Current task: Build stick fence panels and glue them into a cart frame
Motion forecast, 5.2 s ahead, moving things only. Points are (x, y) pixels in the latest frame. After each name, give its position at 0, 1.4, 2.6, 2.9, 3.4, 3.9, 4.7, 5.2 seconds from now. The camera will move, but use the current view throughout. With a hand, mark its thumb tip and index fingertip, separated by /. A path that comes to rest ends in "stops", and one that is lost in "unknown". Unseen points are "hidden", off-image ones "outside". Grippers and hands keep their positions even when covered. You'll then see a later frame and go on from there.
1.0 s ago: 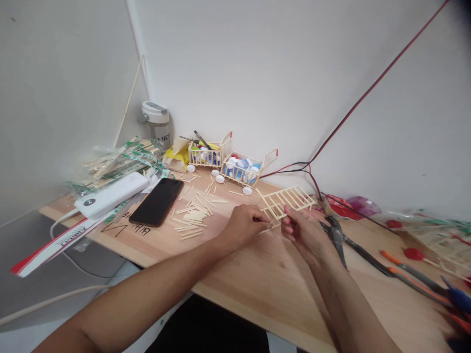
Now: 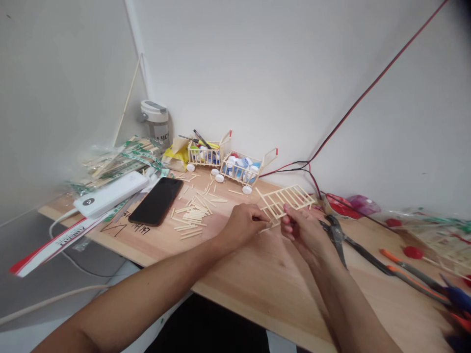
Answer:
left hand: (268, 225)/(273, 226) (268, 226)/(274, 226) (269, 225)/(274, 225) (268, 225)/(274, 225) (268, 225)/(274, 224) (269, 224)/(274, 221) (256, 203)/(256, 196) (239, 201)/(250, 198)

